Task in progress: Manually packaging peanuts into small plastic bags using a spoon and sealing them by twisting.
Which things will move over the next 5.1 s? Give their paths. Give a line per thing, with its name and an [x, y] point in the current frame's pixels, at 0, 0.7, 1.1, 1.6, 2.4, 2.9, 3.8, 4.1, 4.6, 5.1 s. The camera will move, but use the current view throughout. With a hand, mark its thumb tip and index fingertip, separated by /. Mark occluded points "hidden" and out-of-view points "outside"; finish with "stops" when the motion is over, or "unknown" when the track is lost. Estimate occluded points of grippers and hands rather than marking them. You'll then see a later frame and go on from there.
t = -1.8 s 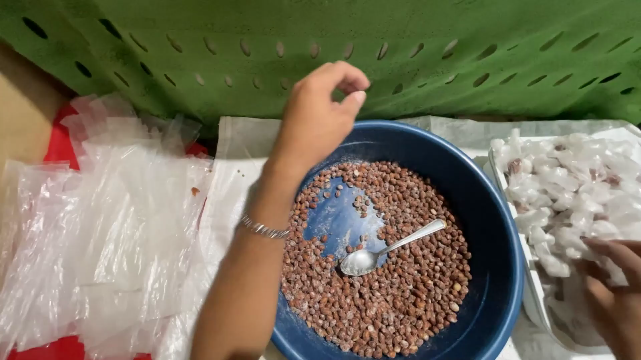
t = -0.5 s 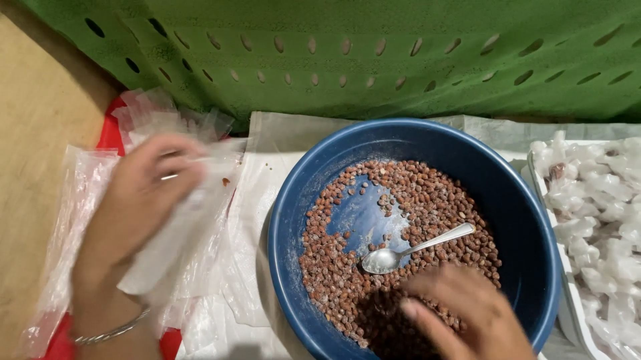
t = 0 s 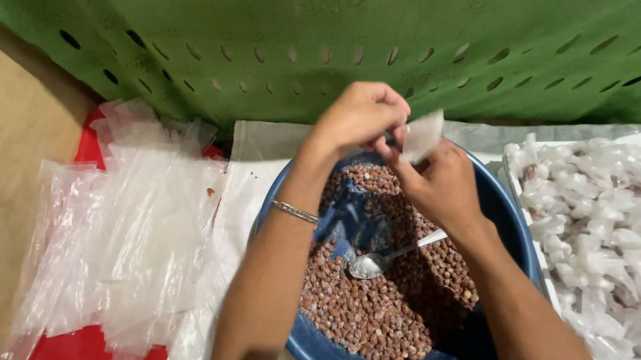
metal spoon: [391, 256] [391, 256] [384, 257] [380, 258] hidden hidden [514, 246] [504, 244] [498, 237] [497, 229]
small clear plastic bag: [419, 140] [373, 178] [354, 171] [351, 171] [379, 121] [350, 114] [396, 222] [399, 226] [400, 234] [389, 231]
left hand: [402, 123]/[407, 115] [420, 141]/[422, 126] [393, 141]/[391, 145] [389, 124]/[393, 133] [378, 84]/[375, 98] [343, 75]/[349, 77] [430, 213]/[427, 217] [434, 218]/[431, 219] [436, 229]/[436, 228] [432, 222]/[449, 223]
right hand: [382, 162]/[397, 159] [360, 186]/[355, 194] [406, 249]/[396, 238] [407, 256]/[401, 253] [371, 189]/[365, 171] [345, 221]/[340, 226] [560, 250]/[544, 254] [548, 246]/[532, 251] [527, 228]/[529, 238] [525, 218]/[525, 232]

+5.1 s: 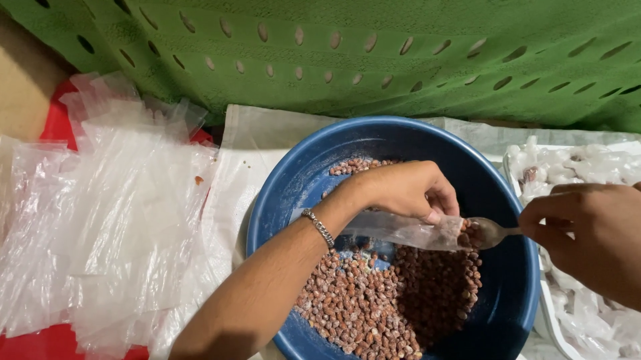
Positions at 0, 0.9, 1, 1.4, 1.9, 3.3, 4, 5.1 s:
metal spoon: [505, 232] [531, 206] [524, 215] [406, 262] stops
small clear plastic bag: [393, 229] [395, 215] [392, 204] [388, 166] [392, 152] [429, 138] [433, 131] [438, 141]
left hand: [438, 222]/[455, 224] [428, 198]/[459, 199] [432, 182]/[457, 183] [424, 120]/[445, 110] [422, 107]/[440, 85] [437, 140]/[437, 133] [438, 156]/[426, 154] [431, 148]/[445, 102]
right hand: [529, 222]/[528, 235] [575, 207]/[567, 208] [576, 205]/[566, 215] [447, 153]/[450, 132] [450, 104]/[450, 106] [468, 110]/[470, 109] [462, 122]/[454, 120] [389, 149]/[390, 138]

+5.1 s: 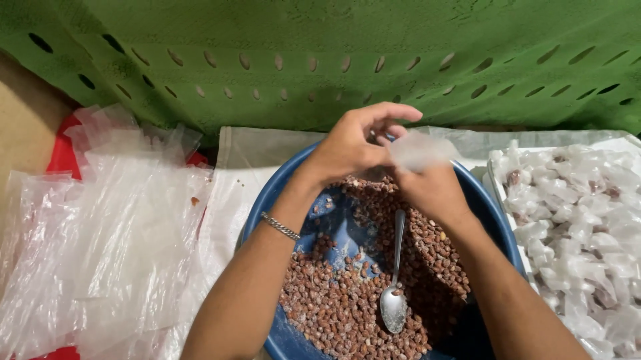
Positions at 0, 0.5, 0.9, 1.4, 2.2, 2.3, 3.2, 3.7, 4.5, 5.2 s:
small clear plastic bag: [416, 153] [452, 151] [389, 134] [390, 159] [384, 143] [385, 143] [379, 140] [393, 180] [402, 173] [382, 149]
left hand: [406, 160]/[417, 116] [394, 137]/[401, 127] [370, 132]/[381, 124] [384, 150]/[392, 145] [368, 140]/[374, 135] [375, 143]/[380, 137] [399, 141]/[401, 134] [387, 174]/[387, 173] [394, 151]/[386, 155] [398, 145]/[397, 140]
right hand: [371, 162]/[372, 151] [393, 128]/[388, 146] [398, 132]/[388, 172] [383, 168]/[380, 134] [399, 151]/[398, 158] [400, 151]/[397, 157] [393, 149]/[387, 160] [396, 161]/[395, 173] [391, 153]/[395, 169] [382, 166]/[370, 167]

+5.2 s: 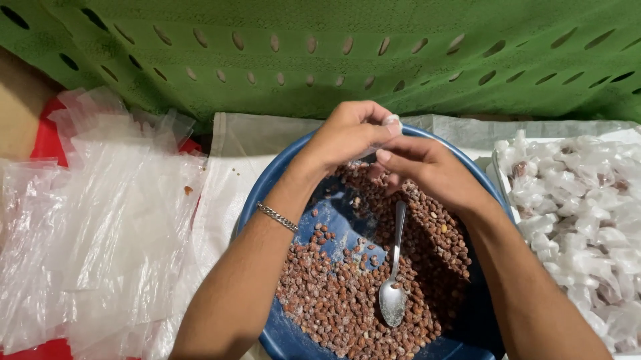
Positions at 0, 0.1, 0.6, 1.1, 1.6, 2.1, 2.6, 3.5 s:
small clear plastic bag: [383, 138] [376, 139] [377, 146] [403, 138] [414, 146] [409, 137] [407, 139] [395, 134]
left hand: [400, 134]/[398, 129] [389, 126]/[391, 120] [393, 142]/[397, 138] [396, 119]/[418, 115] [403, 135]/[411, 119] [388, 116]/[403, 110] [385, 114]/[404, 112] [388, 116]/[405, 106]
right hand: [383, 155]/[370, 156] [391, 146]/[391, 148] [382, 147]/[382, 136] [417, 128]/[413, 131] [412, 134]/[406, 139] [408, 137]/[405, 130] [407, 136]/[399, 131] [408, 134]/[410, 102]

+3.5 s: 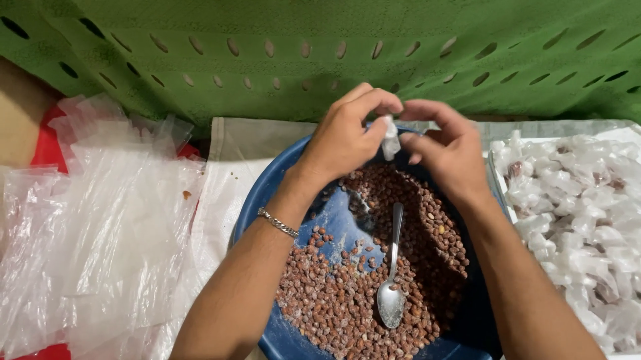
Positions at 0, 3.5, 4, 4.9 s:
small clear plastic bag: hidden [161, 208] [376, 163] [364, 163]
left hand: [382, 121]/[399, 110] [129, 239]/[144, 214] [409, 73]/[407, 76] [375, 96]/[378, 94]
right hand: [403, 138]/[405, 106] [497, 330]/[510, 269] [356, 185]/[352, 200] [345, 164]/[340, 175]

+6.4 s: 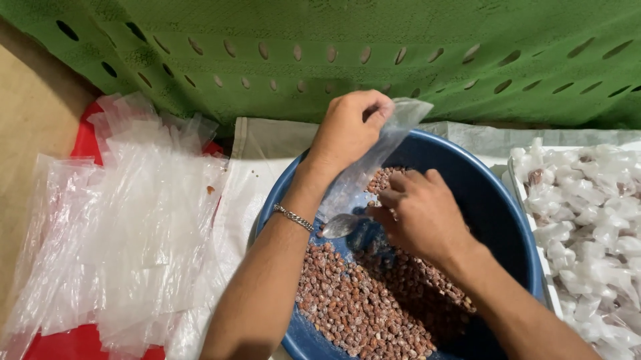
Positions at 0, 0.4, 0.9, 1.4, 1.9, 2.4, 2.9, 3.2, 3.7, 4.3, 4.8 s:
metal spoon: [359, 220] [346, 245] [430, 227] [495, 204] [479, 190] [487, 160] [383, 247] [400, 257] [494, 179] [474, 167] [405, 250]
small clear plastic bag: [371, 160] [372, 183] [373, 200] [386, 212] [389, 209] [384, 203] [377, 202] [378, 201] [384, 205] [381, 206] [384, 179]
left hand: [386, 112]/[395, 109] [392, 138]/[395, 141] [401, 186]/[406, 181] [410, 209]/[419, 197] [404, 208]/[416, 196] [410, 200]/[403, 188] [399, 193]/[402, 188] [398, 196]/[398, 189] [403, 204]/[420, 194] [408, 204]/[409, 194] [415, 158]/[427, 138]
right hand: [374, 215]/[389, 215] [363, 236]/[379, 237] [459, 221]/[478, 234] [530, 199]/[554, 214] [503, 188]/[535, 195] [524, 166]/[554, 174] [402, 244]/[423, 246] [423, 251]/[437, 252] [530, 177]/[555, 189] [514, 174]/[542, 176] [432, 243]/[433, 242]

